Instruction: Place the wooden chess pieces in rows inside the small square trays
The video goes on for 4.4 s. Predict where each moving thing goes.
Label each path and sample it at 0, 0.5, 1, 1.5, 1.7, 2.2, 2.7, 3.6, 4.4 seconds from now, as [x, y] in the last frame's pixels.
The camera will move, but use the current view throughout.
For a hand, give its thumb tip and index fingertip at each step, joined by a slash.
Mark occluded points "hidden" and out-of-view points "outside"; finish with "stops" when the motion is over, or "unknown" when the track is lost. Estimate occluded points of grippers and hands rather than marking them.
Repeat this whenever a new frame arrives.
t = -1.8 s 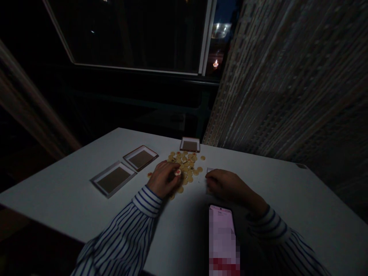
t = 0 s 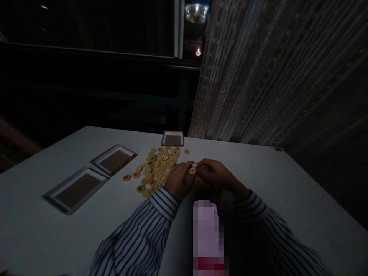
left hand: [193, 173]/[194, 162] [195, 175]/[195, 164] [193, 171]/[193, 165] [195, 172]/[193, 170] [196, 172]/[194, 170] [196, 172]/[194, 171] [197, 173]/[194, 172] [195, 170]/[193, 166] [196, 171]/[192, 168]

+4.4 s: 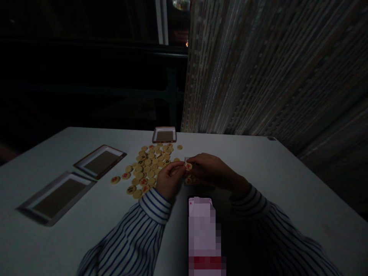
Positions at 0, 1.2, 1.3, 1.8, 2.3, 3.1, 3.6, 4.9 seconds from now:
round wooden chess piece with red character: [189, 166] [199, 161] [201, 160] [206, 160] [208, 161] [209, 166] [209, 167] [208, 169]
left hand: [188, 167]/[184, 164] [185, 174]/[186, 168] [185, 175]/[186, 168] [184, 177]/[188, 170] stops
right hand: [189, 171]/[185, 165] [201, 165]/[198, 159] [203, 164]/[200, 159] [209, 163]/[204, 157] [209, 164]/[207, 161] [208, 168]/[208, 166] stops

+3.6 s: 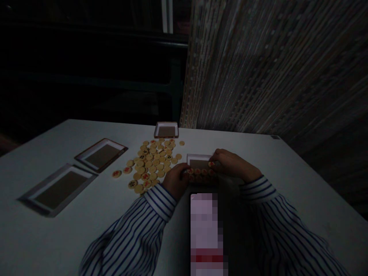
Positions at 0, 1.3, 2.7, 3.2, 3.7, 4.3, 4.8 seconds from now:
right hand: [212, 166]/[210, 163] [212, 166]/[209, 165] [215, 163]/[211, 161] [214, 165]/[210, 164] [215, 166]/[210, 164] [215, 170]/[209, 168] [216, 172]/[208, 171]

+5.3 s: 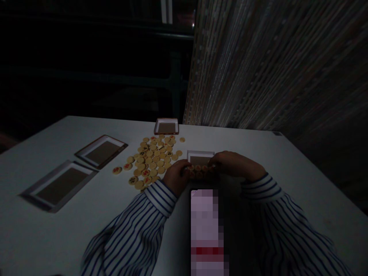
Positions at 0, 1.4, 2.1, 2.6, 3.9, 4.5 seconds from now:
left hand: [186, 171]/[191, 165] [188, 168]/[190, 162] [195, 173]/[197, 171] unknown
right hand: [217, 168]/[209, 167] [217, 157]/[215, 157] [213, 175]/[208, 169] [215, 175]/[210, 176] [141, 169]/[145, 165] [140, 170]/[144, 166]

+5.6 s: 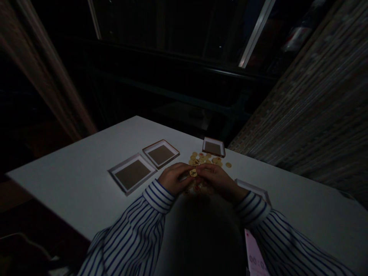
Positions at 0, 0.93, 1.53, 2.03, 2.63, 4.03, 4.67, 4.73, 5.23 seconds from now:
round wooden chess piece with black character: [193, 172] [179, 180] [179, 186] hidden hidden [177, 189] stops
left hand: [193, 177]/[195, 170] [180, 182]/[182, 175] [179, 189]/[180, 182] [183, 186]/[184, 175] [184, 178]/[187, 169] [176, 171]/[179, 164] stops
right hand: [196, 170]/[195, 172] [199, 173]/[198, 174] [194, 177]/[195, 175] [195, 177]/[195, 175] [193, 173]/[193, 173] [190, 177]/[185, 177] [183, 181]/[182, 181] [183, 181]/[183, 182] [188, 171]/[184, 170]

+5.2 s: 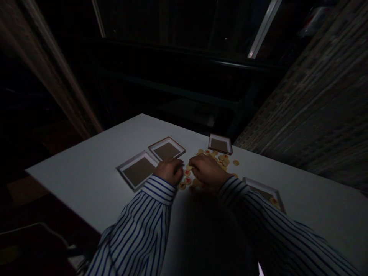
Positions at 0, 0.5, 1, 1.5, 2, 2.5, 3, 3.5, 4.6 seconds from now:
round wooden chess piece with red character: hidden hidden hidden [187, 160] [186, 161] [187, 161] [184, 160] [195, 168] [260, 180]
left hand: [181, 168]/[183, 163] [180, 168]/[183, 163] [181, 168]/[183, 163] [185, 166]/[186, 157] [186, 164]/[186, 158] [191, 164]/[187, 159] [189, 163]/[185, 156] [202, 171]/[196, 165] [263, 176]/[255, 172]
right hand: [194, 168]/[190, 168] [191, 168]/[187, 166] [190, 168]/[187, 166] [188, 159]/[187, 160] [188, 159]/[186, 161] [190, 160]/[187, 159] [204, 158]/[200, 161] [237, 171]/[228, 171] [277, 188]/[264, 183]

